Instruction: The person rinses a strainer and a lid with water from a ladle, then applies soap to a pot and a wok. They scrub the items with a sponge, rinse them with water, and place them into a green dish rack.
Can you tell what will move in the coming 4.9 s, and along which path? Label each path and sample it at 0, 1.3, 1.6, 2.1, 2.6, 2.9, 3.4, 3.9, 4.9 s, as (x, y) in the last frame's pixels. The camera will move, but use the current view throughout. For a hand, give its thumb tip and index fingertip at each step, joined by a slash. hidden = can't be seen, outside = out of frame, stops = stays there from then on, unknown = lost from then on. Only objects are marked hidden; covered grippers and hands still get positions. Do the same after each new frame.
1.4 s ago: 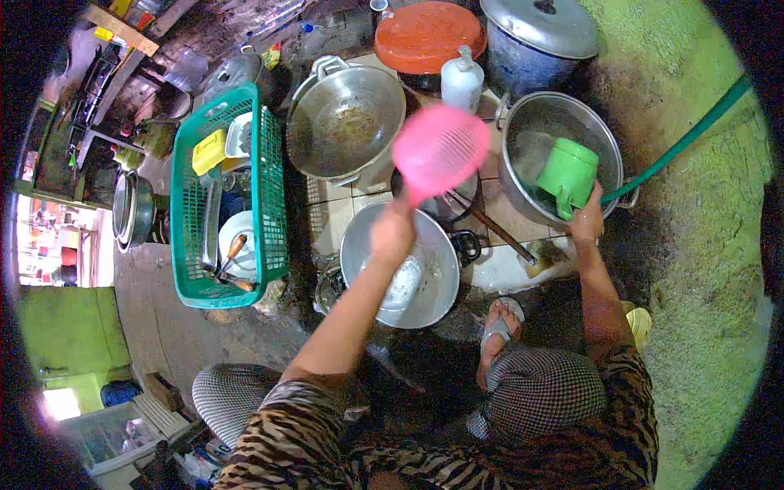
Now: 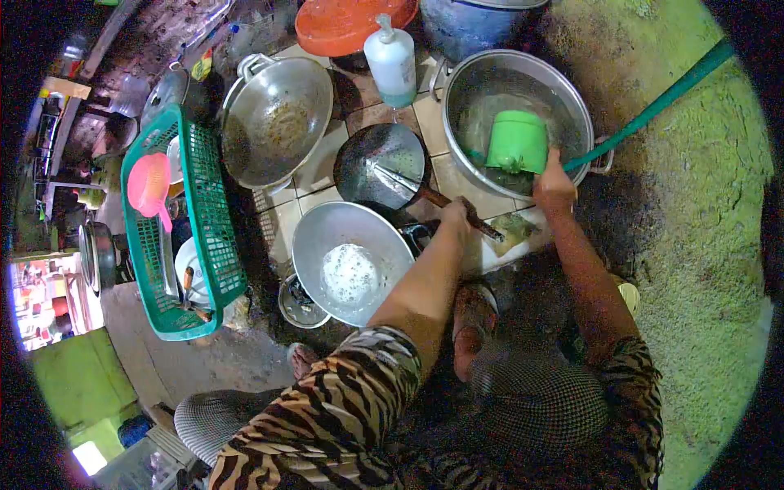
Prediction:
green plastic water ladle: (518, 143) outside (322, 22) (539, 103) (489, 100) (394, 87) (504, 112) (504, 112) (539, 113)
metal skimmer with wooden handle: (382, 169) (354, 124) (350, 125) (353, 182) (368, 182) (376, 187) (395, 196) (391, 204) (391, 151)
left hand: (461, 194)/(467, 196) (306, 32)/(322, 28) (353, 146)/(353, 146) (338, 248)/(354, 250) (319, 264)/(316, 248) (327, 253)/(328, 237) (328, 260)/(330, 248) (333, 272)/(335, 259) (364, 177)/(388, 180)
right hand: (543, 175)/(552, 151) outside (344, 55)/(346, 48) (530, 135)/(539, 136) (482, 142)/(477, 135) (392, 125)/(388, 124) (354, 193)/(355, 174) (377, 175)/(377, 147) (523, 132)/(515, 138)

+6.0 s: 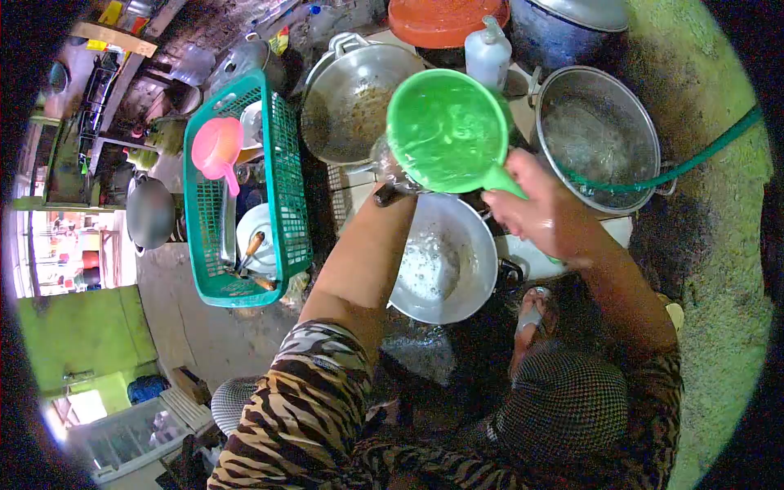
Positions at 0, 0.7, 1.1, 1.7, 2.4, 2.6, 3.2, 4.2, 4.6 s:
green plastic water ladle: (447, 131) (534, 75) (546, 73) (534, 87) (592, 134) (590, 135) (592, 135) (582, 130) (544, 102)
metal skimmer with wooden handle: (390, 178) (482, 148) (487, 133) (475, 151) (324, 98) (228, 118) (216, 147) stops
silver wok with black handles and burnt underside: (434, 258) (434, 258) (434, 258) (434, 258) (434, 258) (434, 258) (434, 258) (441, 179) (458, 165)
left hand: (452, 112)/(463, 122) (440, 166)/(441, 177) (466, 195)/(470, 182) (440, 216)/(451, 187) (263, 198)/(264, 190) (209, 198)/(211, 192) (221, 178)/(212, 165) (405, 144)/(402, 133) (453, 178)/(473, 149)
right hand: (495, 195)/(495, 177) (542, 120)/(556, 112) (562, 127)/(574, 118) (566, 159)/(577, 145) (601, 175)/(612, 172) (598, 176)/(608, 175) (599, 172)/(611, 176) (597, 159)/(604, 161) (580, 152)/(590, 146)

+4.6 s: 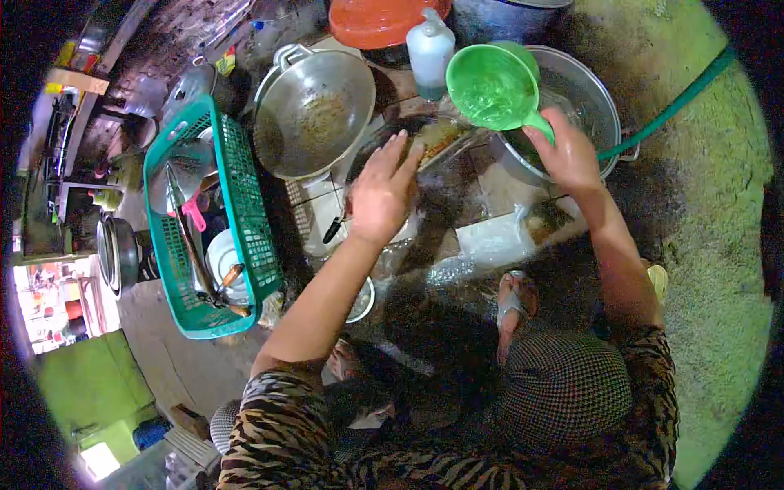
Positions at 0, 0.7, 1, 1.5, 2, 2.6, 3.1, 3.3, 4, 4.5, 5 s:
green plastic water ladle: (492, 86) (434, 69) (557, 75) (529, 116) (502, 110) (538, 89) (540, 113) stops
silver wok with black handles and burnt underside: (410, 162) (411, 175) (402, 140) (425, 196) (416, 190) (418, 199) (416, 199) (421, 201) (417, 193) (422, 189) (434, 165)
left hand: (405, 176)/(421, 144) (415, 179)/(424, 146) (367, 179)/(375, 139) (365, 207)/(372, 204) (470, 169)/(466, 170) (406, 253)/(385, 257) (426, 268)/(425, 284) (406, 273)/(404, 276) (349, 221)/(353, 233) (358, 219)/(361, 225) (384, 162)/(389, 156)
right hand: (533, 131)/(544, 122) (478, 122)/(487, 109) (562, 121)/(571, 114) (552, 145)/(558, 140) (538, 158)/(548, 149) (558, 142)/(567, 132) (451, 216)/(443, 204) (409, 255)/(404, 232) (385, 162)/(383, 137) (412, 188)/(421, 162) (484, 163)/(508, 160)

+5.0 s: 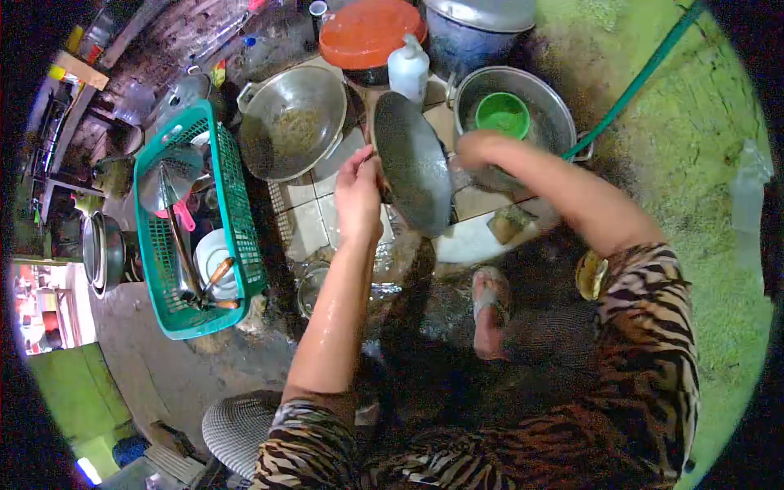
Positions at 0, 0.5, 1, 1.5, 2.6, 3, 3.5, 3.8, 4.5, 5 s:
green plastic water ladle: (502, 118) (502, 118) (503, 119) (429, 213) (428, 166) (411, 58) (539, 117) (501, 125) (428, 160) (437, 163)
silver wok with black handles and burnt underside: (412, 163) (403, 183) (397, 192) (394, 194) (402, 192) (392, 145) (398, 124) (375, 175) (393, 187) (393, 183)
left hand: (372, 156)/(376, 153) (338, 196)/(334, 190) (331, 222)/(334, 218) (343, 224)/(348, 220) (344, 217)/(346, 222) (395, 169)/(385, 159) (396, 155)/(387, 149) (323, 186)/(318, 185) (344, 205)/(335, 206) (340, 205)/(336, 206)
right hand: (453, 164)/(474, 162) (493, 149)/(494, 155) (521, 135)/(522, 145) (495, 256)/(507, 252) (473, 203)/(479, 189) (480, 130)/(486, 110) (536, 146)/(539, 144) (527, 147)/(528, 148) (477, 199)/(489, 202) (482, 208)/(477, 197)

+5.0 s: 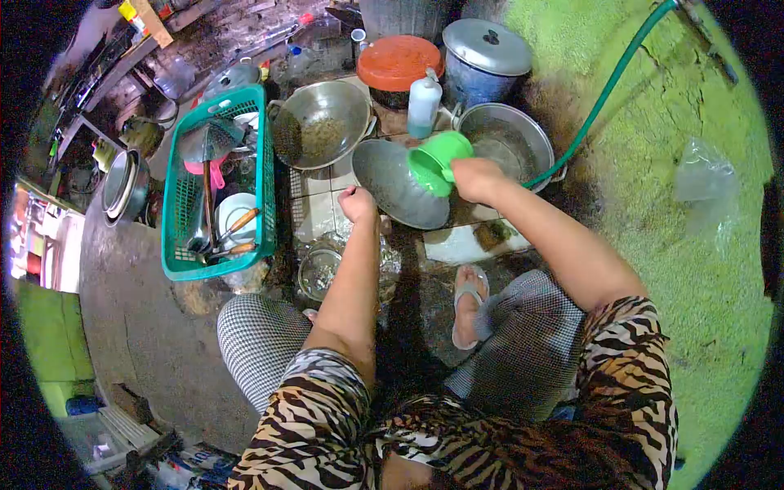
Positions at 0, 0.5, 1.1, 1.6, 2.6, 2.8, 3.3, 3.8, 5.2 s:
green plastic water ladle: (439, 163) (515, 129) (513, 139) (512, 147) stops
silver wok with black handles and burnt underside: (399, 184) (397, 179) (383, 132) (298, 66) (207, 156) stops
large stained aluminium wok with metal handles: (321, 125) (321, 125) (321, 125) (321, 125) (321, 125) (321, 125) (321, 125) (321, 125) (400, 230)
left hand: (357, 188)/(353, 189) (367, 162)/(361, 158) (365, 195)/(364, 184) (301, 281)/(291, 257) (196, 183)/(194, 173) (208, 173)/(205, 165) (314, 202)/(304, 212) (363, 123)/(379, 134) (418, 310)/(423, 306)
right hand: (468, 184)/(465, 179) (521, 144)/(525, 146) (431, 96)/(424, 98) (317, 50)/(313, 44) (212, 182)/(217, 183) (244, 185)/(245, 183) (474, 191)/(482, 179) (479, 184)/(487, 181) (457, 214)/(458, 212)

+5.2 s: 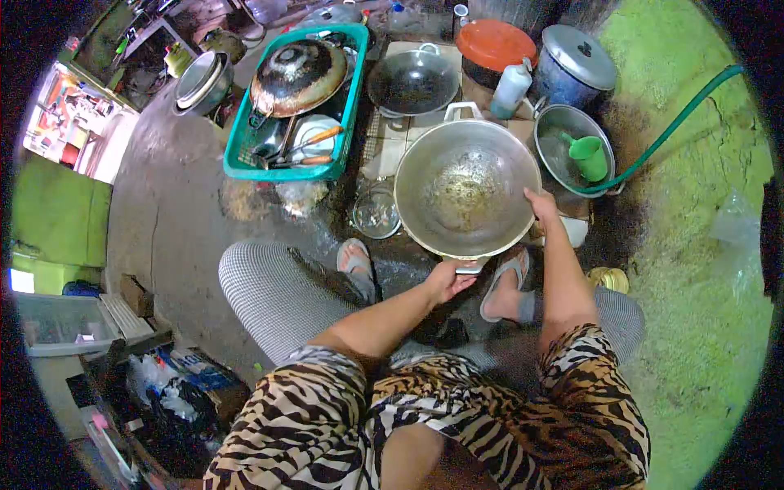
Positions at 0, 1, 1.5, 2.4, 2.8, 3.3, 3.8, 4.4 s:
large stained aluminium wok with metal handles: (467, 189) (412, 187) (481, 202) (461, 183) (462, 171) (459, 171) (457, 178) (457, 180)
left hand: (468, 260)/(473, 259) (446, 263)/(453, 259) (453, 267)/(463, 267) (415, 195)/(413, 188) (414, 158)/(415, 157) (414, 143)/(411, 145) (405, 154)/(406, 154) (413, 184)/(415, 178)
right hand: (524, 188)/(523, 187) (414, 150)/(415, 151) (501, 162)/(502, 164) (531, 106)/(531, 108) (520, 59)/(524, 67) (521, 59)/(520, 64) (518, 67)/(520, 65) (568, 211)/(573, 215)

